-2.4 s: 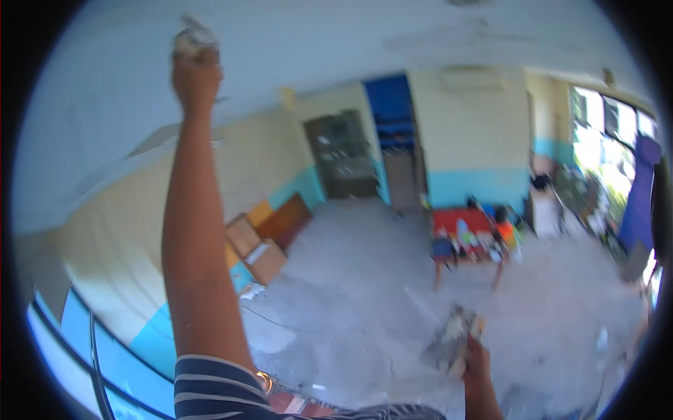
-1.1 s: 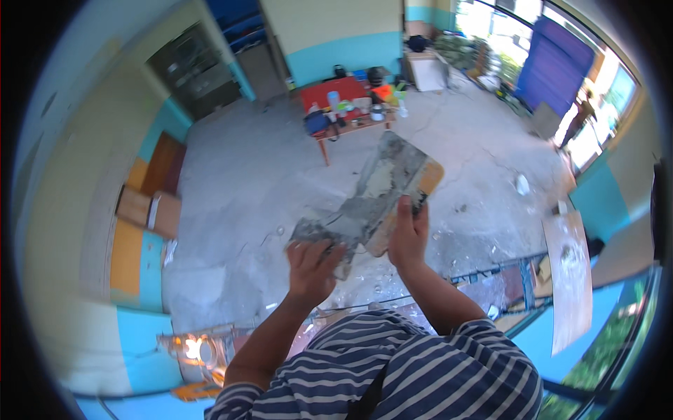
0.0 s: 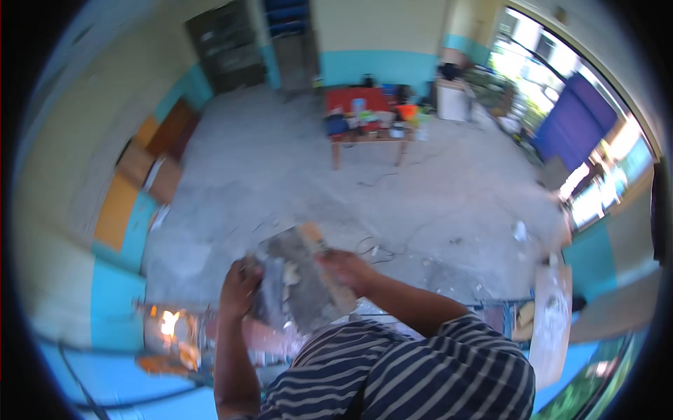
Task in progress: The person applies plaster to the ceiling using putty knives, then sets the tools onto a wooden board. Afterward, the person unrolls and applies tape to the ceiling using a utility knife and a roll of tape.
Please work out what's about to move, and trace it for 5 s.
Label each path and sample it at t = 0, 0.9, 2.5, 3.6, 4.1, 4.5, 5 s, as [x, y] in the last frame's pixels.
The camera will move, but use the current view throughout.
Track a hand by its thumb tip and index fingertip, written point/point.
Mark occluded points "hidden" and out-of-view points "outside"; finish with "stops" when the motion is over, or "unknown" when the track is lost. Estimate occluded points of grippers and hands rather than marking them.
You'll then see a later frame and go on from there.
narrow-handled metal putty knife: [256, 275] [324, 266] [523, 326] [533, 351] [544, 343] stops
wide plastering knife with wooden grip: [305, 275] [389, 242] [527, 323] [532, 354] [542, 346] stops
left hand: [259, 269]/[250, 264] [323, 270]/[326, 259] [462, 297]/[460, 293] [379, 293]/[374, 288] [379, 294]/[371, 291] [383, 285]/[376, 279] [363, 271]/[356, 265]
right hand: [315, 256]/[313, 257] [414, 239]/[403, 236] [526, 331]/[524, 326] [534, 360]/[530, 362] [543, 340]/[540, 340] [547, 295]/[543, 289] [442, 417]/[427, 406]

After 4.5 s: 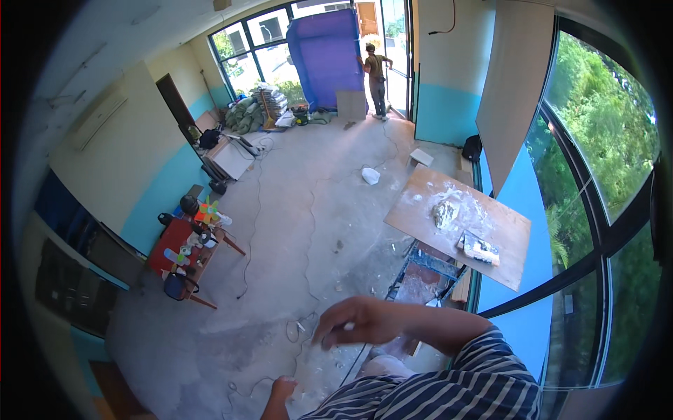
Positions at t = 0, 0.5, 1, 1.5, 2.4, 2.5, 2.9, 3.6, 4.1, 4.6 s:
left hand: [297, 382]/[290, 383] [273, 390]/[267, 390] [266, 400]/[261, 400] [266, 405]/[262, 405] [267, 411]/[264, 411] [269, 414]/[266, 414] outside outside outside outside

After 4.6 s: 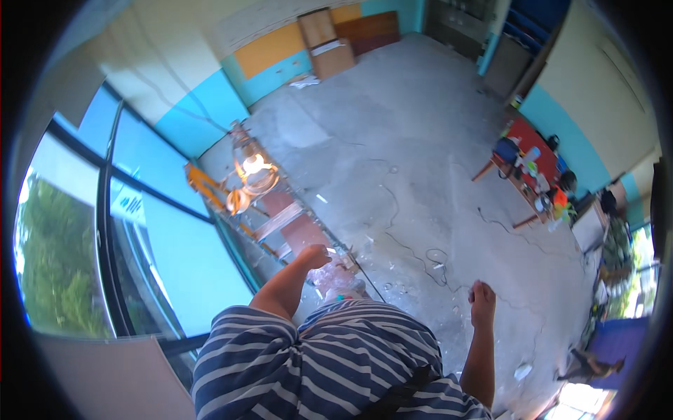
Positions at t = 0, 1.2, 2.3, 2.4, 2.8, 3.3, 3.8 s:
roll of white mesh tape: [239, 201] [227, 188] [231, 195] [220, 202] [242, 196] [215, 136] [151, 111]
yellow utility knife: [238, 201] [227, 190] [233, 201] [223, 206] [234, 208] [200, 160] [148, 159]
left hand: [330, 260]/[324, 254] [235, 208]/[229, 207] [242, 217]/[235, 206] [240, 222]/[233, 215] [258, 236]/[258, 234] [242, 190]/[237, 161] [173, 162]/[170, 135]
right hand: [475, 285]/[470, 298] [425, 306]/[423, 308] [408, 275]/[412, 283] [403, 271]/[407, 275] [325, 218]/[335, 214] [263, 132]/[254, 132] [203, 66]/[203, 64]

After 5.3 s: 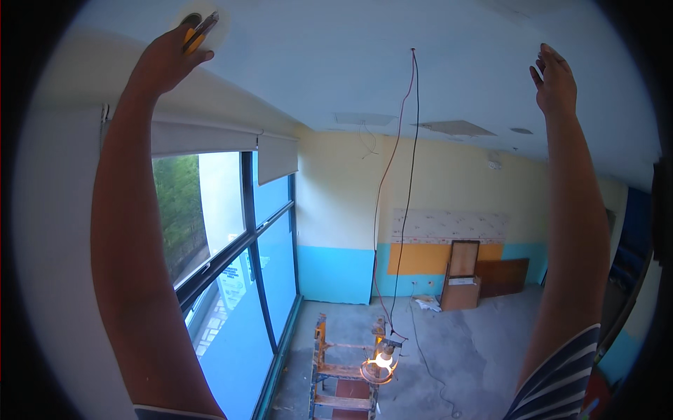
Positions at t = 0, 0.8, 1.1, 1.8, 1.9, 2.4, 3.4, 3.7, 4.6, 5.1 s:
roll of white mesh tape: [198, 25] [378, 351] [415, 407] [432, 413] [431, 413] [428, 416] [397, 417] outside [385, 418] [384, 417]
yellow utility knife: [200, 33] [363, 346] [405, 400] [421, 406] [419, 407] [396, 412] [388, 411] [369, 417] [379, 411] [378, 411]
left hand: [207, 54]/[190, 30] [366, 368]/[363, 349] [413, 411]/[401, 410] [430, 416]/[419, 416] [429, 416]/[419, 415] [404, 410]/[407, 408] outside/[390, 405] outside/[371, 413] outside/[382, 404] outside/[379, 405]
right hand: [544, 45]/[543, 48] [561, 291]/[558, 292] [481, 418]/outside [437, 415]/[443, 409] stops

